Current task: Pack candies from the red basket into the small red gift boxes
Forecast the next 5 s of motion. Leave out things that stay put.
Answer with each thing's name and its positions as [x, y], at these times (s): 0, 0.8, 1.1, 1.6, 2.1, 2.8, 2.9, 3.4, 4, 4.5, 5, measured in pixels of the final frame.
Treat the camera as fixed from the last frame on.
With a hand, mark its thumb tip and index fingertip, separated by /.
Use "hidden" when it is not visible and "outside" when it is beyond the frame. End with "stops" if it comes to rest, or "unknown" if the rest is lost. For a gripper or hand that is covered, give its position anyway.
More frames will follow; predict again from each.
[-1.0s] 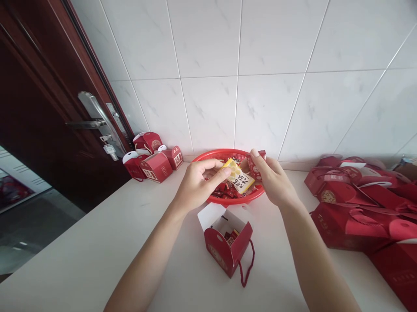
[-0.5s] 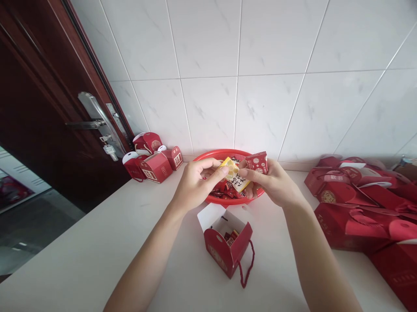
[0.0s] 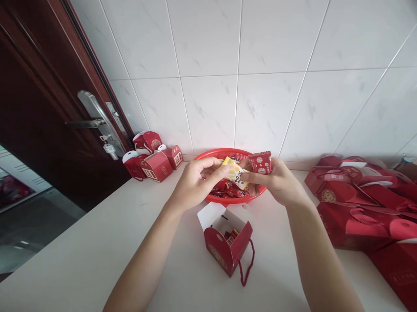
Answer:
yellow snack packet: [235, 173] [229, 229] [225, 233] stops
red patterned candy packet: [260, 164] [233, 210] [228, 205] [238, 182] [236, 171] [238, 174] [238, 174] [237, 174] [238, 170] stops
left hand: [231, 165]/[231, 175] [216, 197]/[212, 204] [215, 195]/[216, 203] [231, 179]/[233, 184] [227, 167]/[226, 175] [238, 170]/[233, 176] [237, 169]/[232, 175] [241, 176]/[238, 174] [238, 169]/[233, 169] [237, 168]/[232, 166] [236, 166]/[233, 167]
right hand: [239, 176]/[242, 172] [237, 217]/[235, 225] [231, 213]/[229, 216] [224, 200]/[225, 194] [238, 182]/[234, 178] [237, 186]/[233, 181] [238, 184]/[232, 178] [237, 185]/[230, 177] [236, 181]/[234, 183] [242, 169]/[243, 172] [243, 167]/[246, 169]

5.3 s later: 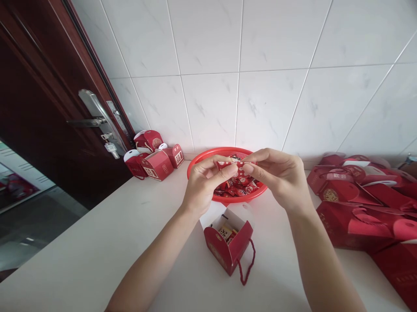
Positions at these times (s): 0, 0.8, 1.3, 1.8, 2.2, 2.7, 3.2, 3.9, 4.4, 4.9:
left hand: [239, 166]/[234, 165] [239, 165]/[241, 159] [239, 165]/[239, 160] [239, 166]/[241, 160] [235, 164]/[238, 163] [236, 164]/[238, 161] [237, 166]/[237, 161] [239, 167]/[236, 164] [234, 161]/[238, 156] [237, 162]/[241, 158]
right hand: [242, 167]/[244, 167] [245, 164]/[245, 163] [240, 162]/[240, 164] [245, 165]/[239, 167] [241, 164]/[238, 167] [241, 162]/[242, 168] [239, 162]/[240, 169] [238, 162]/[239, 169] [247, 155]/[246, 162] [250, 160]/[251, 160]

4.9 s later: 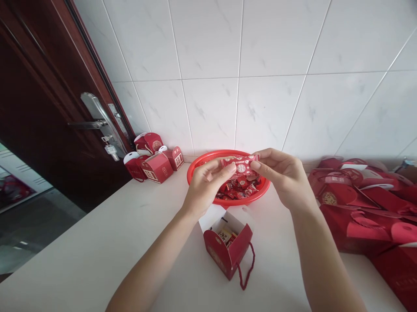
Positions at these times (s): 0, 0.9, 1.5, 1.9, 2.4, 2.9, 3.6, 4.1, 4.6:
left hand: [238, 165]/[241, 162] [243, 174]/[242, 168] [242, 174]/[240, 164] [245, 175]/[240, 162] [245, 178]/[238, 160] [242, 175]/[241, 163] stops
right hand: [250, 164]/[251, 163] [249, 180]/[250, 162] [247, 177]/[247, 171] [247, 177]/[250, 174] [246, 177]/[248, 174] [249, 173]/[250, 171] [253, 174]/[250, 170] [247, 183]/[247, 165] [249, 185]/[247, 167]

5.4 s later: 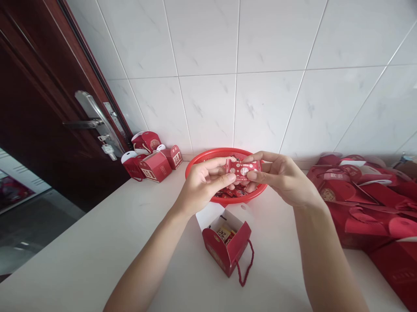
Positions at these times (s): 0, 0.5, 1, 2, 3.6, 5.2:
red patterned candy packet: [244, 170] [243, 171] [243, 170] [239, 171] [231, 220] [232, 247]
small red gift box with cord handles: [225, 244] [225, 244] [225, 244] [225, 244] [227, 251] [225, 258]
left hand: [239, 175]/[240, 162] [235, 167]/[243, 163] [234, 168]/[238, 161] [237, 177]/[235, 161] [207, 252]/[212, 226] [212, 253]/[209, 235]
right hand: [246, 177]/[244, 165] [245, 178]/[241, 165] [251, 164]/[248, 169] [246, 177]/[246, 163] [240, 214]/[230, 218] [259, 267]/[249, 257]

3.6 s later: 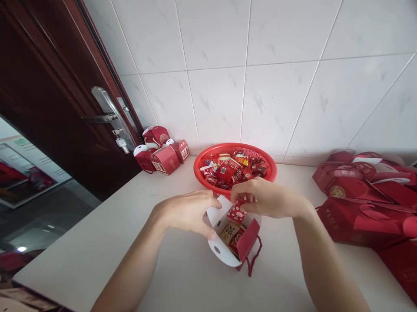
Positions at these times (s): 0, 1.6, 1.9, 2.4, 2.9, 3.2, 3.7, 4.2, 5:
red patterned candy packet: [238, 211] [238, 236] [238, 236] [238, 236] [238, 236] [238, 236] hidden hidden hidden
small red gift box with cord handles: [235, 237] [233, 243] [238, 251] [245, 255] [244, 256] [247, 253] [251, 249] [253, 251] [249, 252]
left hand: [215, 239]/[219, 216] [219, 240]/[217, 224] [219, 245]/[222, 230] [230, 243]/[224, 231] [235, 241]/[229, 232] [240, 238]/[249, 216] [246, 241]/[253, 233] [244, 241]/[232, 245] [253, 243]/[241, 246]
right hand: [246, 205]/[236, 208] [265, 254]/[255, 245] [289, 286]/[269, 272] [289, 264]/[260, 244] [263, 235]/[253, 217] [261, 229]/[263, 204] [256, 225]/[256, 204] [256, 227]/[253, 205] [255, 228]/[252, 207]

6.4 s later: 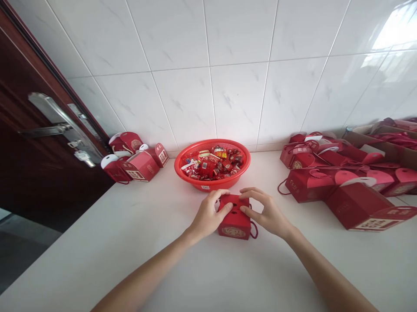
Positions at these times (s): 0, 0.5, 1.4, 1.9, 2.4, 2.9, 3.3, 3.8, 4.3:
left hand: [231, 202]/[231, 194] [232, 202]/[231, 194] [228, 197]/[226, 189] [229, 197]/[229, 200] [215, 192]/[220, 185] [228, 203]/[232, 181] [228, 208]/[232, 184] [232, 210]/[234, 208] [234, 210]/[236, 207]
right hand: [241, 206]/[239, 203] [242, 205]/[237, 202] [250, 196]/[248, 205] [251, 207]/[256, 210] [264, 190]/[263, 186] [228, 195]/[226, 189] [224, 193]/[224, 184] [232, 196]/[232, 185] [232, 201]/[231, 193]

